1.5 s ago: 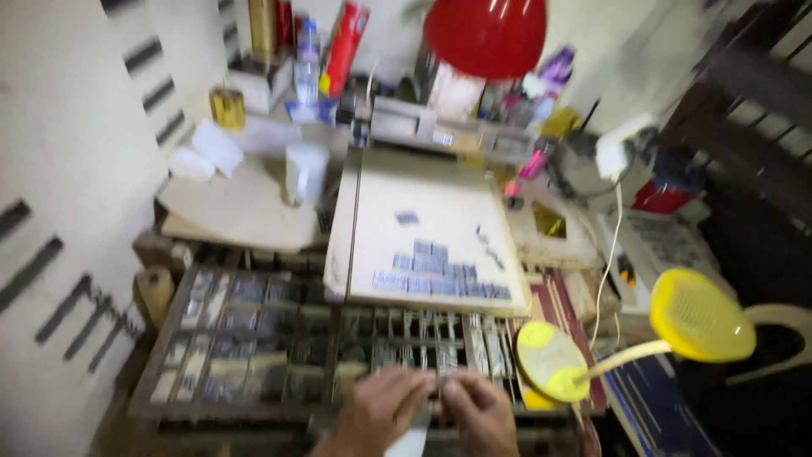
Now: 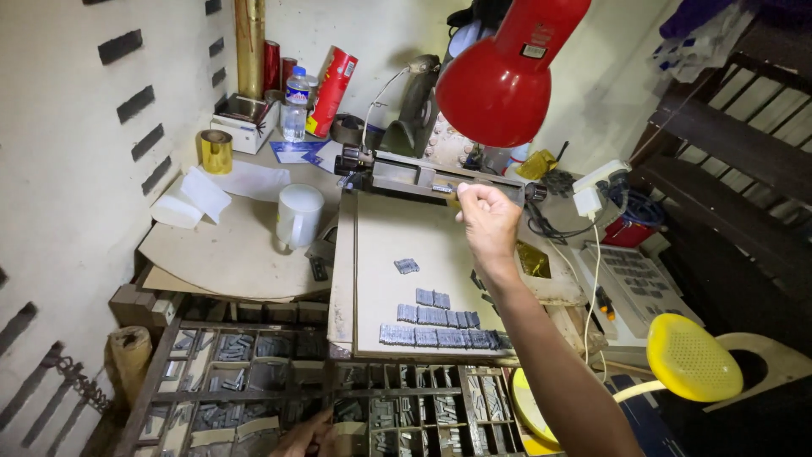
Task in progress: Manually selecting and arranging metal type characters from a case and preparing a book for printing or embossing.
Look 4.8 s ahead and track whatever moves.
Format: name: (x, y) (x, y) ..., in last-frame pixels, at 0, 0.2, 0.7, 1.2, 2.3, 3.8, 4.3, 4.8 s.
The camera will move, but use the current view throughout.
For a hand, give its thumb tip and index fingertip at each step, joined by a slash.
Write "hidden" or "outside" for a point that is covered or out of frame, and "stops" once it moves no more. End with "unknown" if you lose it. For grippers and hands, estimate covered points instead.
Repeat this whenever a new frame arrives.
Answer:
thin metal type spacer: (486, 285) (486, 285) (486, 285) (486, 285) (485, 283) (456, 191) hidden hidden
wide metal type spacer: (499, 310) (499, 310) (499, 310) (499, 310) (499, 310) (499, 310) (499, 309) (490, 249)
left hand: (330, 408)/(328, 412) (331, 415)/(327, 412) (333, 433)/(332, 409) (334, 430)/(331, 409) (338, 435)/(337, 413) (342, 433)/(340, 409) (338, 437)/(338, 412) (346, 428)/(343, 409)
right hand: (462, 186)/(459, 192) (459, 184)/(450, 196) (514, 284)/(507, 281) (505, 294)/(498, 290) (490, 281)/(489, 289) (470, 183)/(463, 172) (503, 314)/(499, 310) (496, 259)/(490, 256)

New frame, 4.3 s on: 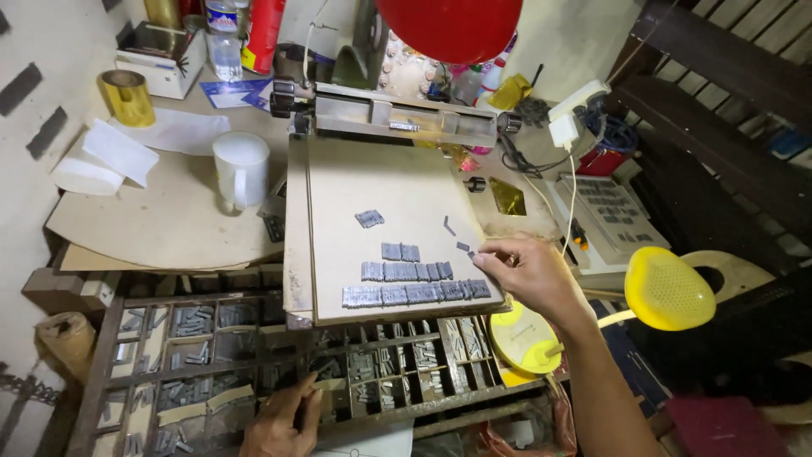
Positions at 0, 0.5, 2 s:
wide metal type spacer: (473, 255) (460, 192) hidden
right hand: (477, 261)/(473, 256) (467, 203)/(461, 200) (462, 225)/(457, 232)

